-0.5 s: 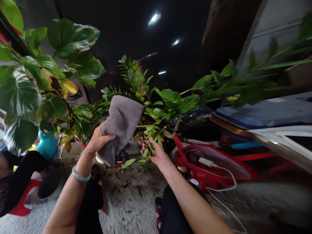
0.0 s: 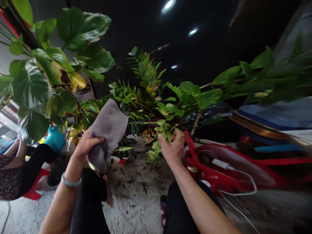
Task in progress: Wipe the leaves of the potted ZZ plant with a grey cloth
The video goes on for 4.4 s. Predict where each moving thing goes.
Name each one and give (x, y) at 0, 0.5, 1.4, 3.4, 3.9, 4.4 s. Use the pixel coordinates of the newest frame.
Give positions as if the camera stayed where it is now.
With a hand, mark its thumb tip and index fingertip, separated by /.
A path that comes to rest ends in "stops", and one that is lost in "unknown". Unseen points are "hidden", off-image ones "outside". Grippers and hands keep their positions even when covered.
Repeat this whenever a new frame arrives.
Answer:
grey cloth with yellow underside: (107, 135) (97, 156) (108, 172) hidden hidden (119, 160)
left hand: (106, 141)/(105, 132) (96, 155)/(96, 144) (109, 166)/(110, 156) unknown

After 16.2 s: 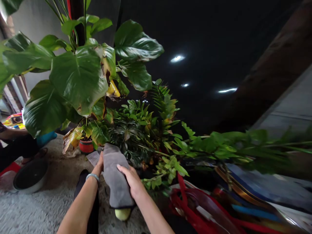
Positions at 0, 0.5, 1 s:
grey cloth with yellow underside: (118, 179) (125, 183) (127, 180)
right hand: (118, 161)/(117, 162) (124, 166)/(122, 167) (129, 168)/(126, 167)

